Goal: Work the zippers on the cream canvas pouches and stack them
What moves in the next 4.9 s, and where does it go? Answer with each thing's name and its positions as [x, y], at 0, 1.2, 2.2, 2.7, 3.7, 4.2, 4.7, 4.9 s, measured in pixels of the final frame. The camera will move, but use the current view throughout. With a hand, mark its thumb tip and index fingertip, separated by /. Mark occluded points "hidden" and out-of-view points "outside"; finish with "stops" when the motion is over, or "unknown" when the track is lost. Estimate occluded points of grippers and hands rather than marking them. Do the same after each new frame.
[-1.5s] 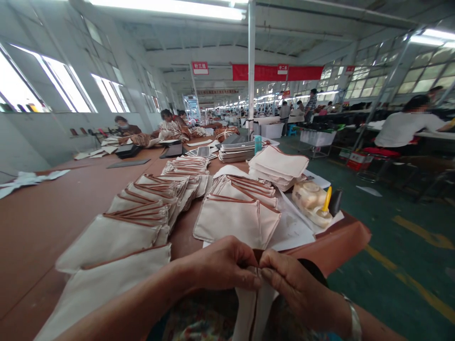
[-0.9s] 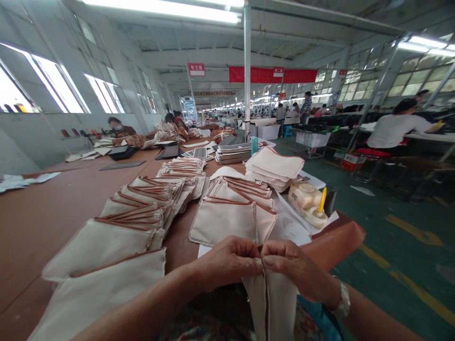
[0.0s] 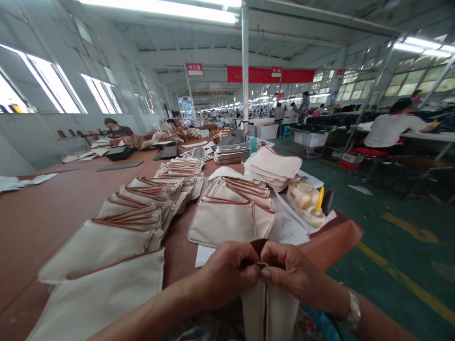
cream canvas pouch with brown zipper: [269, 307] [271, 320] [276, 315] [281, 318] [274, 318] [252, 264] [269, 160] [273, 163]
cream canvas pouch with brown zipper: [222, 223] [222, 223] [222, 223] [222, 223] [222, 223] [222, 223] [222, 223] [216, 207]
left hand: [253, 272]/[257, 277] [264, 296]/[264, 307] [252, 282]/[257, 287] [249, 286]/[254, 296] [267, 294]/[259, 301] [226, 229]/[227, 225] [239, 206]/[241, 200] [243, 209]/[242, 213]
right hand: [261, 271]/[267, 272] [276, 275]/[288, 302] [270, 282]/[266, 293] [267, 281]/[266, 293] [267, 287]/[277, 299] [243, 230]/[237, 231] [278, 156]/[280, 155] [257, 178]/[255, 180]

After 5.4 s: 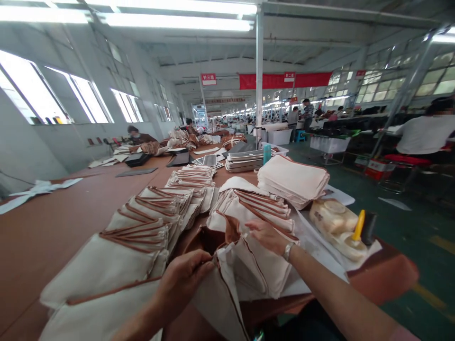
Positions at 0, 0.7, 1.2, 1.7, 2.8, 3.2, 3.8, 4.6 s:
cream canvas pouch with brown zipper: [213, 289] outside hidden hidden hidden hidden hidden hidden
cream canvas pouch with brown zipper: [245, 258] [241, 261] [259, 340] stops
left hand: [215, 264]/[213, 274] [190, 293]/[192, 292] outside outside outside outside outside outside
right hand: [246, 228]/[243, 224] [263, 235]/[264, 225] outside outside outside outside outside outside

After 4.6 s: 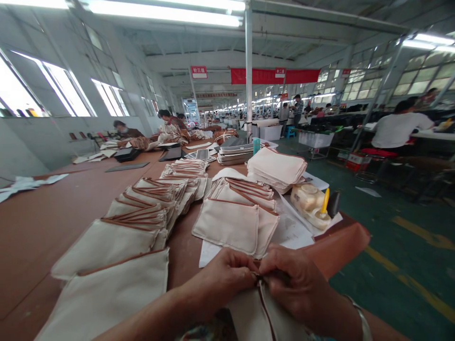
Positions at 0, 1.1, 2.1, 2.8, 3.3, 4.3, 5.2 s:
cream canvas pouch with brown zipper: [262, 314] [267, 320] [270, 316] [278, 319] [285, 324] outside [258, 321]
left hand: [258, 284]/[259, 289] [265, 287]/[253, 295] [256, 284]/[258, 296] [250, 285]/[255, 295] [252, 284]/[256, 294] [281, 311]/[251, 319] [254, 300]/[233, 298]
right hand: [272, 281]/[262, 285] [276, 284]/[288, 300] [278, 284]/[290, 299] [278, 281]/[267, 291] [277, 293]/[270, 302] [287, 308]/[291, 317] [285, 294]/[301, 294]

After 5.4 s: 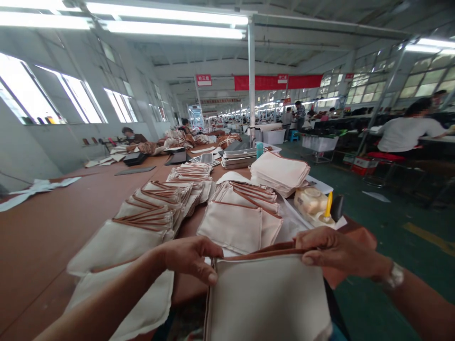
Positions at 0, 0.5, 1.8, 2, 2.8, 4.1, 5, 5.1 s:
cream canvas pouch with brown zipper: [267, 296] [248, 308] [272, 302] [270, 307] [265, 310] [274, 314] [273, 307] [275, 309]
left hand: [223, 286]/[227, 280] [272, 319]/[259, 287] [269, 277]/[269, 286] [261, 275]/[264, 283] [271, 265]/[269, 284] [275, 301]/[272, 282] [257, 286]/[268, 288] [261, 282]/[266, 287]
right hand: [300, 263]/[309, 272] [263, 283]/[267, 281] [271, 261]/[276, 279] [262, 279]/[275, 276] [279, 289]/[272, 293] [278, 275]/[287, 292] [286, 271]/[295, 287] [286, 274]/[295, 290]

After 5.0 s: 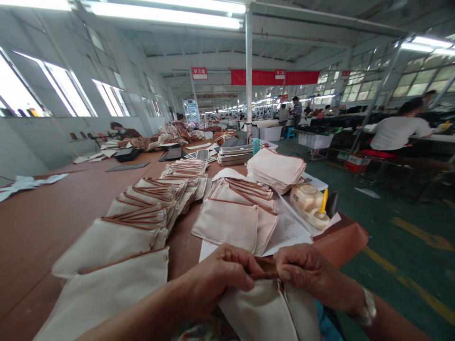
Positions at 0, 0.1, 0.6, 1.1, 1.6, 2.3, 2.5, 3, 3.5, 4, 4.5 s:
cream canvas pouch with brown zipper: [269, 309] [270, 311] [264, 262] [277, 149] [281, 161] stops
cream canvas pouch with brown zipper: [225, 224] [225, 224] [225, 224] [225, 224] [228, 221] [242, 268] [246, 279] [258, 289] [260, 298] [261, 307] [266, 312]
left hand: [251, 291]/[263, 293] [255, 286]/[261, 291] [250, 247]/[254, 249] [236, 204]/[239, 198] [232, 213]/[231, 218] [246, 248]/[247, 252] [248, 254]/[251, 257] [258, 267]/[259, 270] [255, 267]/[254, 272] [259, 279]/[256, 284] [271, 285]/[257, 292]
right hand: [282, 274]/[291, 289] [282, 277]/[292, 292] [264, 272]/[247, 244] [293, 139]/[294, 137] [245, 200]/[244, 201] [254, 244]/[252, 250] [258, 251]/[256, 257] [265, 241]/[267, 263] [260, 262]/[265, 271] [269, 274]/[263, 277] [282, 274]/[273, 277]

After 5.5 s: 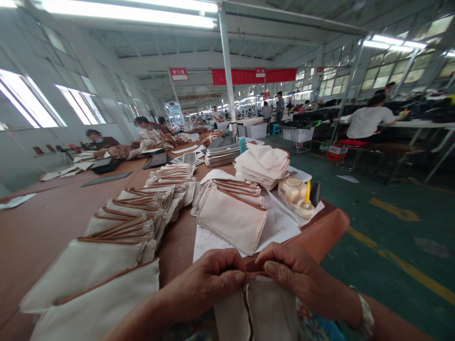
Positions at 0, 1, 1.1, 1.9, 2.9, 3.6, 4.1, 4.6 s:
cream canvas pouch with brown zipper: [256, 309] [261, 318] [260, 318] [265, 320] [254, 336] [246, 336] stops
left hand: [251, 279]/[247, 286] [253, 295]/[247, 305] [251, 294]/[245, 304] [254, 310]/[250, 319] [261, 317]/[256, 326] [245, 309]/[243, 314] [246, 309]/[243, 313] [245, 319]/[247, 325]
right hand: [267, 267]/[262, 275] [277, 264]/[271, 273] [278, 270]/[269, 274] [280, 268]/[275, 277] [267, 298]/[262, 312] [257, 306]/[256, 298] [266, 300]/[267, 308] [265, 305]/[258, 309]

